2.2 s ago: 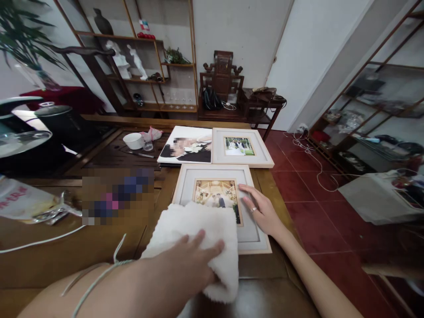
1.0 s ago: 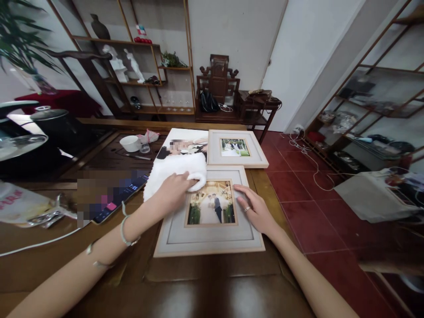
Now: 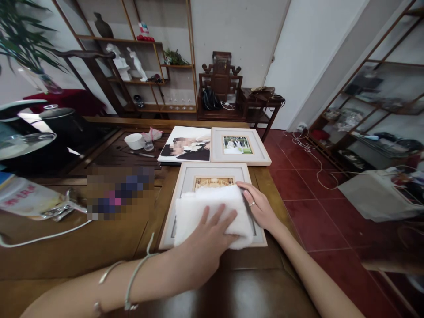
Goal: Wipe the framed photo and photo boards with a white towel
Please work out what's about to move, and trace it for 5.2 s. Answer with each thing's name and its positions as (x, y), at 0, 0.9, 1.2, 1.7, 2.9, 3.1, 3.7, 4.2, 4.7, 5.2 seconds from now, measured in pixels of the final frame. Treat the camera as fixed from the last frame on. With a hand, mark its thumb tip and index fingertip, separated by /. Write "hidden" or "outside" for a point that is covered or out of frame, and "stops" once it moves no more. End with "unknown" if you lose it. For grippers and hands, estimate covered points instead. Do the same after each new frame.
white towel: (212, 216) (187, 173) (188, 179) (184, 217) (211, 170) (214, 164) (215, 225) (198, 172) (182, 183) (189, 184)
framed wedding photo with golden arch: (214, 198) (214, 198) (214, 198) (214, 198) (214, 198) (214, 198) (214, 198) (214, 199) (210, 199) (263, 195)
left hand: (214, 251)/(241, 238) (180, 198)/(199, 191) (192, 197)/(205, 192) (183, 247)/(210, 235) (213, 185)/(232, 174) (214, 184)/(234, 172) (228, 258)/(238, 253) (184, 189)/(205, 183) (180, 204)/(194, 201) (184, 208)/(195, 212)
right hand: (246, 192)/(237, 185) (246, 193)/(236, 185) (245, 193)/(237, 185) (244, 193)/(237, 185) (243, 194)/(237, 185) (245, 193)/(239, 181) (247, 191)/(241, 180) (243, 196)/(253, 177) (249, 223)/(254, 205) (319, 227)/(317, 210)

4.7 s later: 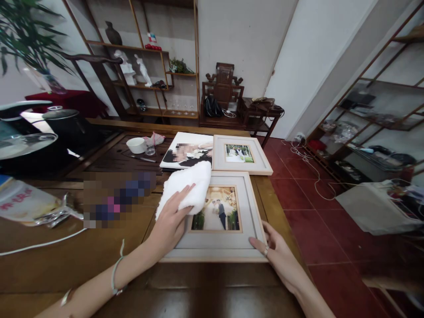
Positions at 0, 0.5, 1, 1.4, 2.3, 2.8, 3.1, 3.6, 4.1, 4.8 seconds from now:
white towel: (185, 191) (192, 191) (192, 206) (193, 207) (192, 207) (183, 209) stops
framed wedding photo with golden arch: (215, 209) (268, 208) (251, 147) (241, 147) stops
white couple portrait photo board: (189, 150) (189, 150) (189, 150) (189, 150) (189, 150) (189, 150) (189, 150) (188, 149) (156, 133) (251, 261)
left hand: (182, 212)/(196, 210) (187, 217)/(197, 221) (197, 228)/(203, 231) (197, 230)/(200, 233) (195, 231)/(201, 232) (179, 179)/(181, 181) unknown
right hand: (253, 236)/(257, 215) (325, 243)/(321, 223) (288, 158)/(284, 153) (267, 155)/(268, 150) (263, 158)/(267, 158) (264, 160)/(269, 159) (271, 165)/(276, 156) (256, 196)/(252, 185) (256, 199)/(252, 189) (287, 237)/(278, 216)

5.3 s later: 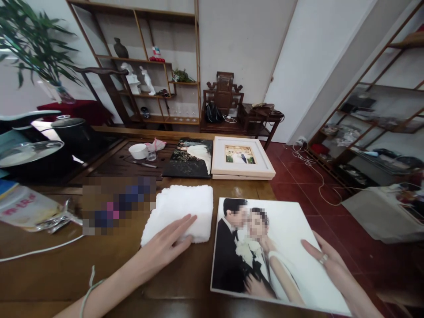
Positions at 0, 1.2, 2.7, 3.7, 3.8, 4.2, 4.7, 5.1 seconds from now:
white towel: (180, 215) (183, 197) (185, 199) (196, 197) stops
white couple portrait photo board: (265, 250) (220, 211) stops
left hand: (180, 237)/(192, 235) (197, 207)/(199, 212) (192, 216)/(206, 216) (201, 210)/(215, 206) stops
right hand: (301, 237)/(298, 224) (244, 202)/(248, 191) (238, 206)/(235, 197) stops

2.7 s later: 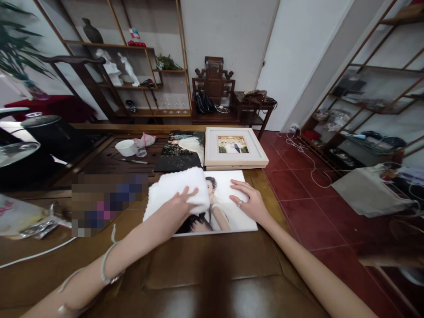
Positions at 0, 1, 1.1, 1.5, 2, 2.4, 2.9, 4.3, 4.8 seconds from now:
white towel: (178, 193) (190, 191) (189, 191) (189, 191) (190, 191) (188, 191) (185, 229) (191, 190) (199, 190)
left hand: (187, 210)/(201, 208) (196, 203)/(210, 197) (196, 204)/(210, 198) (195, 205)/(209, 199) (197, 204)/(209, 199) (195, 204)/(208, 198) (184, 251)/(206, 241) (192, 205)/(211, 204) (201, 209)/(221, 203)

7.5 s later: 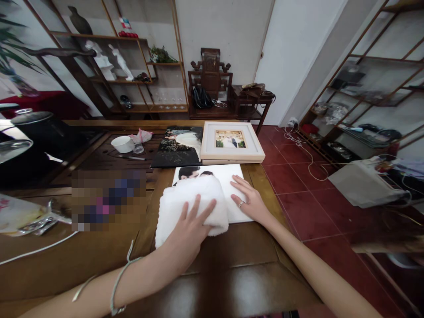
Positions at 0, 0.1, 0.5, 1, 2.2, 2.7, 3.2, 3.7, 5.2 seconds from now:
white towel: (192, 210) (192, 200) (182, 178) (183, 218) (194, 182) (182, 178) (176, 217) (175, 181) (193, 201)
left hand: (193, 231)/(216, 224) (190, 222)/(217, 216) (177, 195)/(200, 192) (168, 241)/(202, 240) (196, 194)/(211, 194) (180, 194)/(203, 188) (167, 233)/(188, 239) (175, 196)/(195, 192) (196, 227)/(217, 216)

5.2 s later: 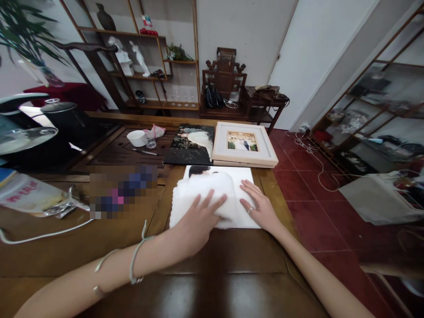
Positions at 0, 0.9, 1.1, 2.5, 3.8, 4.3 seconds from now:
white towel: (203, 201) (205, 196) (196, 178) (196, 198) (207, 197) (212, 192)
left hand: (205, 227)/(226, 219) (211, 214)/(226, 211) (202, 194)/(217, 192) (201, 220)/(215, 216) (218, 212)/(230, 208) (220, 212)/(234, 209)

